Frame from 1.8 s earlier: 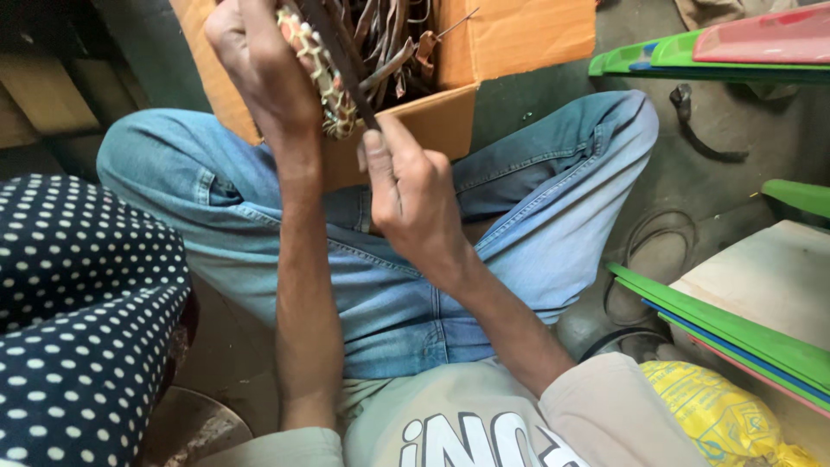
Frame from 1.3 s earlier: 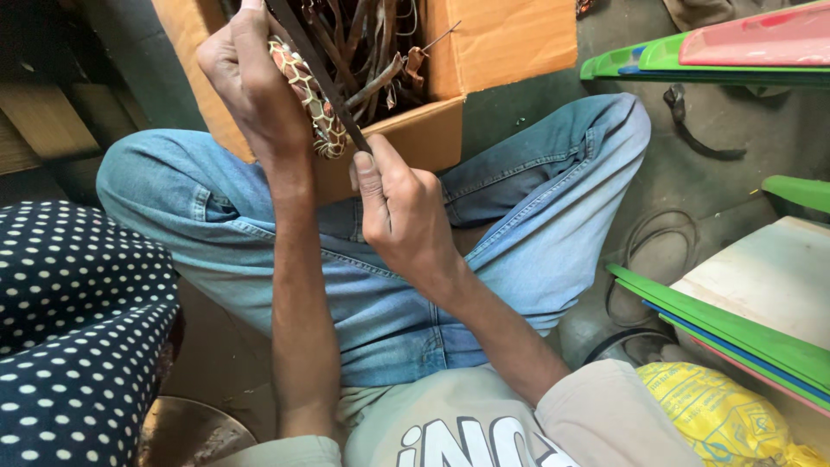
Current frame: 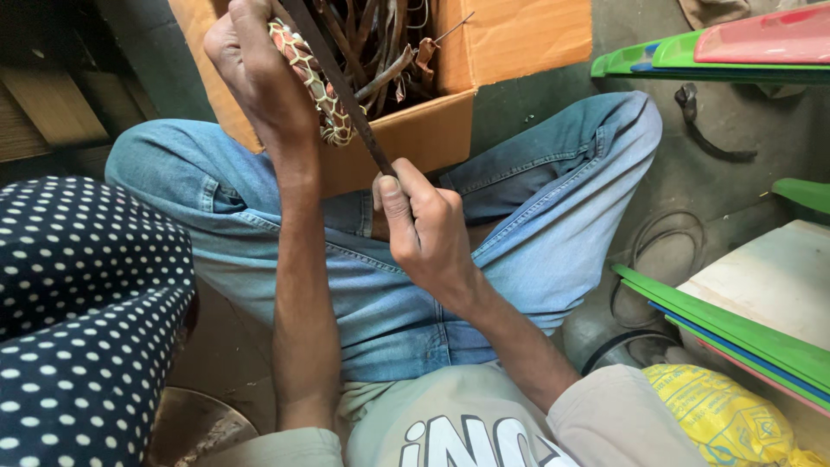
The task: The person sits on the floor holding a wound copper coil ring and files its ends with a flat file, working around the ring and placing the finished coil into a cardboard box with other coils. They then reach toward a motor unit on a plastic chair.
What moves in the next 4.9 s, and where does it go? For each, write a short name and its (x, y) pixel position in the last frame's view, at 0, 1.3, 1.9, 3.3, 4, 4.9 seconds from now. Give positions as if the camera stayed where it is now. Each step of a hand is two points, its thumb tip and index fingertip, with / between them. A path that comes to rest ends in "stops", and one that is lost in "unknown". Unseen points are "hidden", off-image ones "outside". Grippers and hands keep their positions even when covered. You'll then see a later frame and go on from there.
wound copper coil ring: (309, 80) (313, 94) (313, 90) (321, 101) (315, 95) (302, 89)
long flat metal file blade: (337, 80) (307, 60) (303, 51) (322, 78) (317, 65) (219, 112)
left hand: outside/(276, 56) (255, 14)/(295, 57) (254, 7)/(299, 41) (251, 7)/(284, 61) (250, 8)/(292, 53) (240, 3)/(281, 56)
right hand: (387, 177)/(387, 200) (371, 166)/(378, 176) (371, 152)/(378, 168) (378, 175)/(379, 168) (365, 157)/(370, 157) (394, 235)/(397, 242)

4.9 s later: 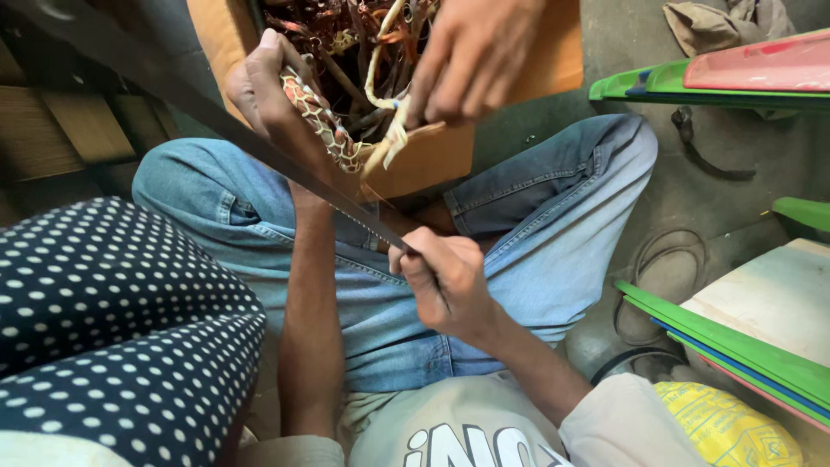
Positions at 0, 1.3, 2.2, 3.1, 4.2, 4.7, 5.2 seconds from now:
wound copper coil ring: (315, 114) (324, 122) (462, 64) outside stops
long flat metal file blade: (240, 136) (334, 119) (480, 94) (577, 173) (605, 94) (601, 141) (565, 70)
left hand: (261, 37)/(296, 83) (265, 33)/(300, 66) outside outside (383, 67)/(390, 62) (383, 62)/(388, 62) (387, 67)/(395, 67)
right hand: (400, 250)/(403, 257) (401, 219)/(404, 208) (480, 199)/(467, 210) (545, 240)/(521, 247) (546, 146)/(525, 176) (546, 160)/(522, 184) (559, 164)/(540, 180)

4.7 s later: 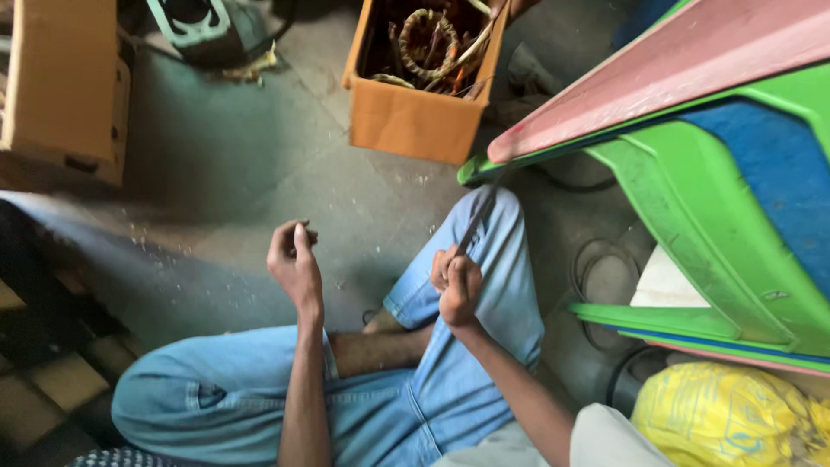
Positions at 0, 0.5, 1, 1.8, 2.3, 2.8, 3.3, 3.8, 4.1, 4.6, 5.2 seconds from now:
long flat metal file blade: (482, 208) (437, 169) (432, 175) (476, 188) (494, 183) (517, 207) (514, 209) (456, 235) (421, 224) (410, 193) (401, 185)
left hand: (299, 222)/(304, 220) (304, 223)/(311, 220) (304, 231)/(312, 230) (345, 237)/(354, 235) (357, 241)/(368, 238) (367, 249)/(380, 250) (371, 251)/(386, 255) (368, 268)/(381, 270) (361, 255)/(374, 253) (354, 239)/(365, 238) (354, 226)/(361, 225)
right hand: (450, 238)/(444, 263) (469, 234)/(464, 252) (459, 233)/(458, 249) (487, 240)/(491, 262) (494, 246)/(507, 272) (499, 254)/(511, 283) (503, 264)/(516, 293) (483, 273)/(490, 293) (454, 266)/(460, 266) (446, 242)/(452, 251) (437, 233)/(443, 239)

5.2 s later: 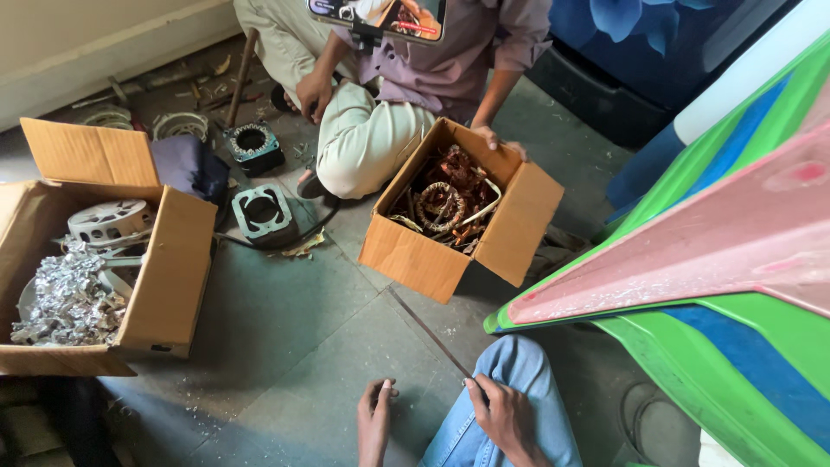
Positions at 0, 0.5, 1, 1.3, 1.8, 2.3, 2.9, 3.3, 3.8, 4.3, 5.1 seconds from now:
long flat metal file blade: (431, 335) (445, 345) (453, 312) (454, 319) (450, 334) (439, 332) (426, 330) (421, 346) (421, 351) (435, 329) hidden
cardboard box of copper coils: (451, 208) (451, 208) (451, 208) (451, 208) (451, 208) (451, 208) (451, 208) (451, 208) (451, 208) (451, 208) (247, 394)
left hand: (387, 377)/(394, 375) (390, 374)/(395, 371) (392, 372)/(395, 371) (393, 372)/(395, 369) (395, 370)/(396, 368) (394, 371)/(396, 369) (395, 370)/(396, 368) (395, 373)/(396, 370) (395, 375)/(396, 372) (396, 375)/(397, 374) (384, 389)/(382, 388)
right hand: (469, 383)/(476, 389) (473, 378)/(479, 390) (486, 373)/(483, 382) (486, 372)/(481, 377) (483, 371)/(480, 374) (480, 373)/(477, 369) (476, 374)/(477, 368) (475, 377)/(477, 373) (476, 380)/(481, 378) (482, 378)/(486, 371) (471, 382)/(472, 380)

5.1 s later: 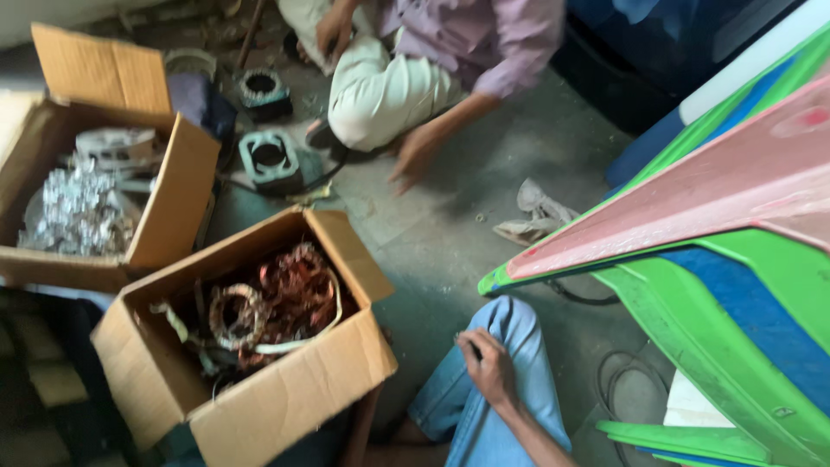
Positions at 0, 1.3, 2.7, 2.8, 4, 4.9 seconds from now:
cardboard box of copper coils: (246, 331) (252, 324) (257, 310) (256, 310) (261, 314) (265, 317)
left hand: (375, 343)/(374, 343) (379, 361)/(345, 343) (303, 346)/(274, 346) (284, 352)/(268, 353) (258, 374)/(197, 394) (247, 309)/(235, 309)
right hand: (461, 340)/(462, 338) (517, 315)/(505, 323) (490, 355)/(486, 373) (436, 350)/(442, 369) (429, 352)/(433, 380) (442, 358)/(443, 385)

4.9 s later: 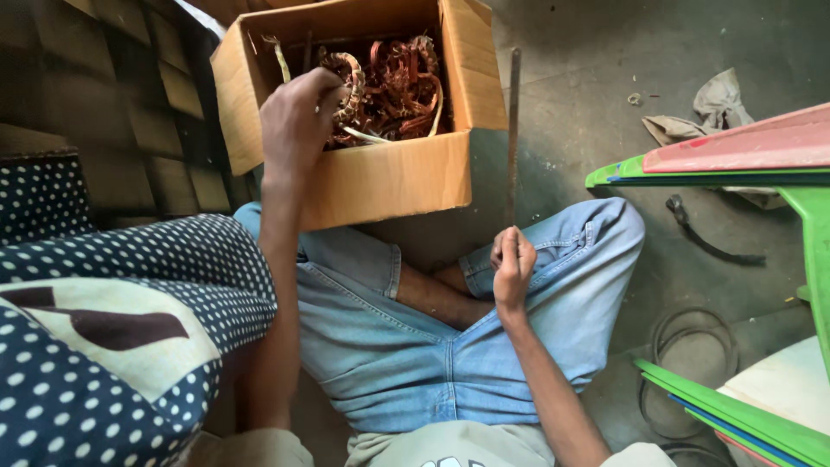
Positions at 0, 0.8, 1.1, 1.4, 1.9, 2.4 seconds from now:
long flat metal file blade: (514, 140) (400, 88) (367, 56) outside (277, 5) (293, 13)
cardboard box of copper coils: (361, 110) (364, 104) (362, 105) (364, 88) (365, 70) (363, 74)
left hand: (346, 94)/(335, 90) (387, 124)/(372, 123) (409, 214)/(368, 170) (420, 220)/(376, 169) (423, 187)/(377, 132) (420, 196)/(373, 143)
right hand: (512, 230)/(501, 255) (478, 122)/(482, 114) (437, 54)/(425, 47) (443, 20)/outside (302, 71)/(296, 41) (341, 72)/(321, 54)

